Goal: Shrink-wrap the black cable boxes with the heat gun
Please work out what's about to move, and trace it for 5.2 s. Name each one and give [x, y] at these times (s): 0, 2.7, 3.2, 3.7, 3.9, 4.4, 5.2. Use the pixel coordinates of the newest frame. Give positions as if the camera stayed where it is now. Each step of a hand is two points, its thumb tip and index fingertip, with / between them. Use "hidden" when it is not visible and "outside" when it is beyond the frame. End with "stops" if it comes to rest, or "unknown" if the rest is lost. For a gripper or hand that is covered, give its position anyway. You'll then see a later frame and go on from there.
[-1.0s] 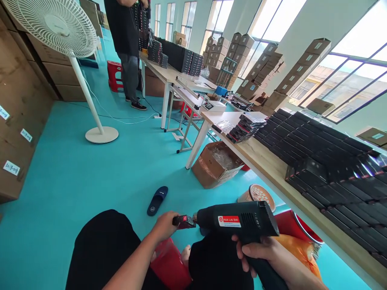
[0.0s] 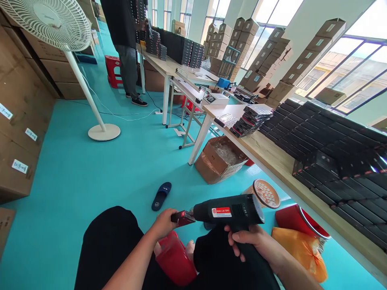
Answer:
black heat gun: [235, 212] [235, 228] [215, 218] [227, 232] [225, 231] [237, 214] [211, 213]
black cable box: [183, 217] [170, 214] [169, 214] [163, 205] [163, 205] [173, 217] [169, 221]
left hand: [180, 224]/[180, 221] [164, 197]/[179, 198] [165, 198]/[174, 200] [152, 195]/[165, 189] [154, 196]/[167, 189] [170, 200]/[182, 201] [171, 200]/[179, 205]
right hand: [231, 235]/[226, 231] [231, 243]/[222, 243] [209, 241]/[203, 235] [217, 256]/[211, 254] [220, 255]/[213, 249] [231, 227]/[223, 225] [207, 239]/[203, 235]

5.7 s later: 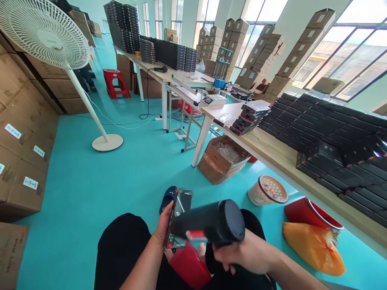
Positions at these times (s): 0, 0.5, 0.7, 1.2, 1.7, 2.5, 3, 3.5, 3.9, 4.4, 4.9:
black heat gun: [210, 224] [221, 197] [225, 194] [212, 207] [221, 188] [228, 220] [212, 217] [219, 223] [229, 210] [240, 224] [227, 215]
black cable box: [179, 217] [180, 220] [179, 219] [179, 218] [180, 217] [169, 210] [161, 211] [165, 211] [168, 209] [168, 206] [177, 213]
left hand: [174, 202]/[183, 204] [177, 202]/[185, 205] [175, 202]/[184, 205] [175, 201]/[184, 201] [174, 202]/[184, 202] [157, 202]/[163, 204] [156, 205]/[160, 206] [154, 208]/[161, 204] [161, 203]/[165, 199] [165, 208]/[165, 202] [173, 212]/[172, 208]
right hand: [215, 258]/[219, 263] [218, 216]/[214, 214] [216, 212]/[215, 211] [219, 240]/[222, 245] [217, 216]/[215, 212] [220, 252]/[215, 250] [211, 244]/[211, 251] [213, 245]/[210, 245] [222, 230]/[218, 230] [239, 249]/[232, 247] [221, 237]/[215, 235]

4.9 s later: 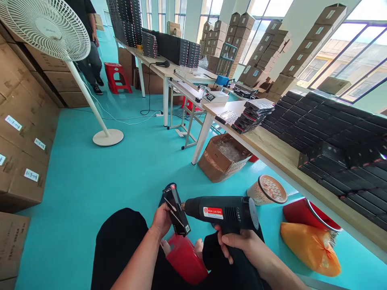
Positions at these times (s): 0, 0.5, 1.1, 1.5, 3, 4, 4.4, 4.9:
black heat gun: [227, 213] [216, 180] [233, 217] [240, 209] [217, 177] [217, 219] [205, 233] [233, 215]
black cable box: [176, 209] [177, 217] [169, 211] [175, 215] [177, 212] [174, 210] [166, 202] [165, 205]
left hand: [172, 208]/[171, 204] [174, 210]/[174, 208] [168, 196]/[176, 196] [172, 200]/[186, 199] [171, 199]/[179, 202] [168, 196]/[180, 196] [162, 195]/[173, 191] [157, 194]/[166, 190]
right hand: [220, 235]/[214, 233] [213, 201]/[211, 197] [233, 239]/[224, 237] [237, 221]/[228, 220] [211, 202]/[210, 198] [220, 251]/[217, 247] [209, 260]/[211, 264] [221, 237]/[218, 234]

